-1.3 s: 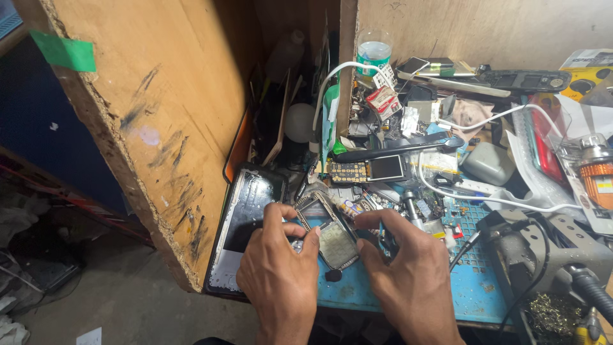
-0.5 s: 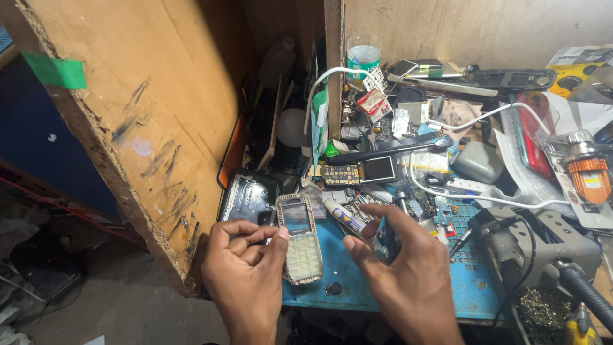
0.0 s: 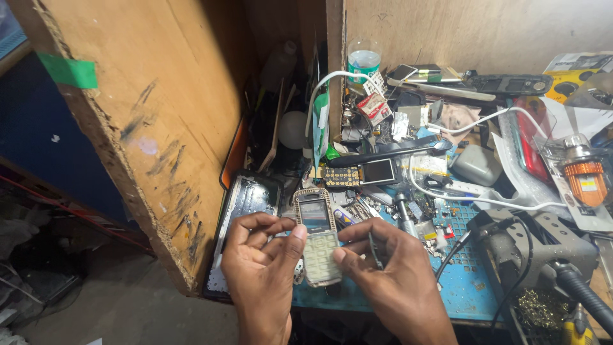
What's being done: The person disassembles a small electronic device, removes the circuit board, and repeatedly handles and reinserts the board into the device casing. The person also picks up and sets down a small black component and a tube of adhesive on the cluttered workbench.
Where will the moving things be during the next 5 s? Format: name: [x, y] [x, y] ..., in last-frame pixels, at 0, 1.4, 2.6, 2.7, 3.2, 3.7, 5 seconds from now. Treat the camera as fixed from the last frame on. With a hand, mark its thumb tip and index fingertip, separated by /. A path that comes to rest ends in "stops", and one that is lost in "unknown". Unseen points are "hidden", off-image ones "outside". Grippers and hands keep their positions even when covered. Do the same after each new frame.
phone front casing with keypad: [317, 237] [299, 235] [273, 226] [275, 227] [291, 224] [294, 219] [285, 223]
blue circuit board: [375, 251] [350, 247] [345, 218] [348, 217] [308, 220] [308, 218] [389, 194]
left hand: [301, 230]/[276, 218] [342, 249]/[321, 217] [239, 220]/[281, 188] [240, 221]/[280, 188] [271, 224]/[306, 199] [278, 225]/[314, 199] [257, 221]/[279, 193]
right hand: [338, 253]/[343, 242] [347, 243]/[344, 202] [381, 230]/[338, 225] [382, 229]/[340, 223] [317, 260]/[328, 226] [312, 261]/[328, 225] [398, 218]/[410, 196]

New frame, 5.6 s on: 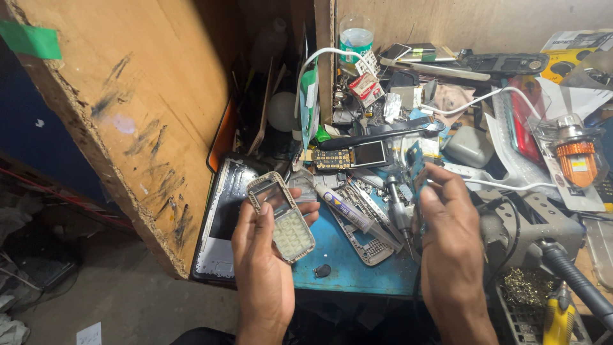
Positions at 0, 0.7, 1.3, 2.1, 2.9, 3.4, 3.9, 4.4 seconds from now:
phone front casing with keypad: [281, 217] [290, 221] [291, 220] [293, 219] [299, 203] [300, 209] stops
blue circuit board: [416, 174] [390, 203] [396, 202] [379, 213] [322, 243] [339, 237] [356, 233] [353, 231]
purple and white adhesive tube: [351, 213] [358, 171] [379, 171] [357, 186] [367, 198] stops
left hand: [263, 202]/[284, 186] [277, 204]/[299, 196] [277, 205]/[299, 193] [278, 205]/[292, 196] [283, 207]/[297, 191] stops
right hand: [427, 190]/[420, 166] [393, 222]/[393, 191] [406, 228]/[414, 192] [386, 236]/[393, 197] [321, 248]/[324, 206] [320, 235]/[328, 210] [325, 232]/[324, 210] [325, 232]/[328, 212]

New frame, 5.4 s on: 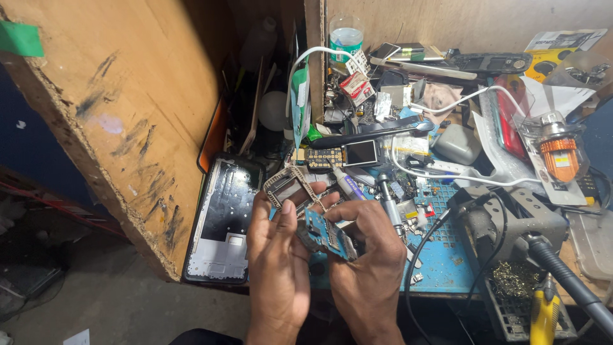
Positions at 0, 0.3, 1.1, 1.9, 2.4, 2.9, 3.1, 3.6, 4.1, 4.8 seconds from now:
phone front casing with keypad: [295, 199] [293, 195] [288, 184] [347, 209] [354, 207] [331, 215] [339, 212] [339, 214] [273, 197] [311, 196]
blue circuit board: [329, 237] [343, 240] [346, 267] [380, 244] [393, 238] [378, 228] [374, 228] [373, 226] [405, 198] [359, 208]
left hand: [285, 203]/[296, 184] [279, 190]/[296, 167] [269, 182]/[282, 144] [348, 235]/[337, 226] [353, 230]/[350, 216] [317, 205]/[316, 184] [342, 221]/[332, 191] [347, 216]/[333, 191] [272, 197]/[258, 171] [329, 227]/[296, 174]
right hand: [324, 234]/[330, 217] [326, 238]/[333, 223] [326, 259]/[333, 244] [356, 230]/[366, 217] [366, 225]/[374, 213] [345, 231]/[357, 213] [350, 231]/[351, 216] [348, 223]/[349, 210] [380, 197]/[368, 200] [330, 227]/[333, 215]

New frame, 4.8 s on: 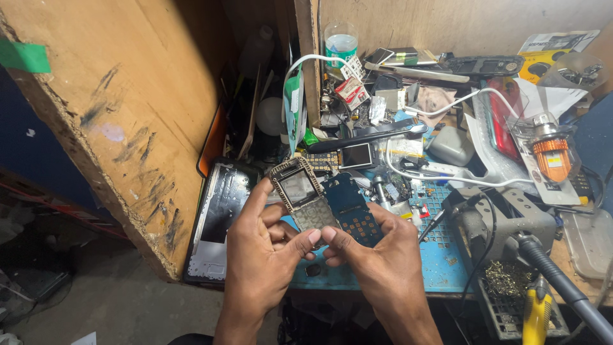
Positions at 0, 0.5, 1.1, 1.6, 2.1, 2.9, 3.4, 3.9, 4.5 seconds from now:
phone front casing with keypad: [304, 199] [336, 190] [323, 196] [293, 213] [293, 224] [275, 216] stops
blue circuit board: [352, 211] [381, 201] [365, 205] [333, 213] [317, 214] [359, 196] [345, 192] [347, 205] [324, 207]
white keypad dome sheet: [277, 247] [279, 241] [279, 244] [253, 211] [266, 216] [291, 208] [330, 220] [334, 214] [357, 204]
left hand: [323, 229]/[290, 178] [288, 241]/[274, 211] [288, 251]/[276, 219] [258, 215]/[248, 192] [261, 212]/[261, 193] [285, 214]/[282, 188] [341, 231]/[313, 195] [337, 227]/[323, 202] [327, 232]/[305, 200]
right hand: [324, 229]/[327, 217] [357, 213]/[356, 209] [346, 221]/[346, 223] [318, 230]/[324, 222] [310, 229]/[321, 221] [351, 215]/[356, 182] [350, 215]/[339, 214] [354, 213]/[348, 214] [373, 201]/[370, 200]

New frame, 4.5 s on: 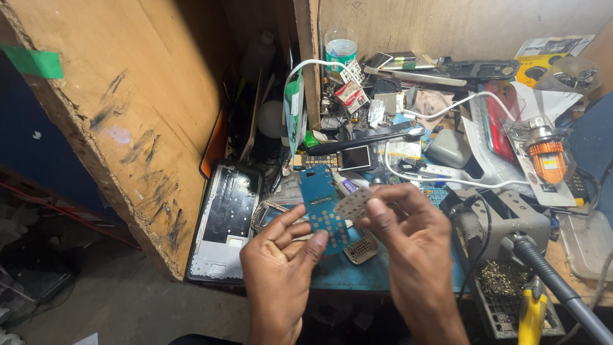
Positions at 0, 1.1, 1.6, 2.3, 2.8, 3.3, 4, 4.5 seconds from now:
blue circuit board: [324, 208] [334, 201] [334, 199] [337, 200] [335, 197] [332, 199] stops
white keypad dome sheet: [355, 204] [341, 228] [341, 226] [345, 227] [343, 221] [340, 221] stops
left hand: [327, 232]/[305, 201] [330, 231]/[321, 203] [331, 227]/[321, 200] [334, 229]/[322, 201] [331, 225]/[321, 197] [327, 223]/[319, 196] [323, 223]/[314, 198] [323, 224]/[315, 199]
right hand: [372, 202]/[369, 201] [348, 214]/[351, 208] [350, 211]/[355, 203] [354, 212]/[359, 200] [362, 209]/[359, 198] [356, 213]/[353, 198] [353, 216]/[350, 201] [353, 217]/[348, 203]

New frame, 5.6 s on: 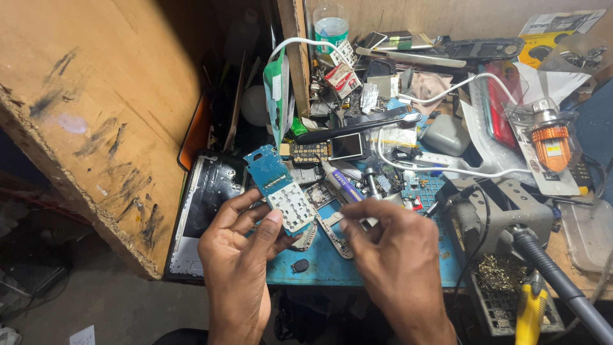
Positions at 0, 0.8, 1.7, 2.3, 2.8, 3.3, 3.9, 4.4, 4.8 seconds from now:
blue circuit board: [278, 189] [269, 185] [278, 169] [281, 165] [246, 187] [237, 189] [239, 191] [265, 202] [288, 205]
white keypad dome sheet: [291, 208] [284, 202] hidden hidden [263, 203] [255, 205] [254, 209] [278, 219] [301, 224]
beige phone back frame: [337, 230] [332, 197] [305, 211] [297, 204] [377, 177] [313, 222] [317, 224] [324, 207] [323, 193]
left hand: [278, 211]/[269, 190] [271, 210]/[261, 189] [299, 220]/[280, 197] [303, 222]/[280, 197] [252, 210]/[237, 191] [244, 213]/[227, 194] [242, 214]/[228, 197] [264, 223]/[254, 206] [288, 226]/[277, 207]
right hand: [343, 218]/[348, 203] [357, 224]/[362, 222] [331, 227]/[325, 194] [301, 246]/[320, 218] [398, 181]/[373, 173] [325, 229]/[327, 216] [330, 224]/[342, 213] [329, 223]/[340, 198] [334, 217]/[346, 194]

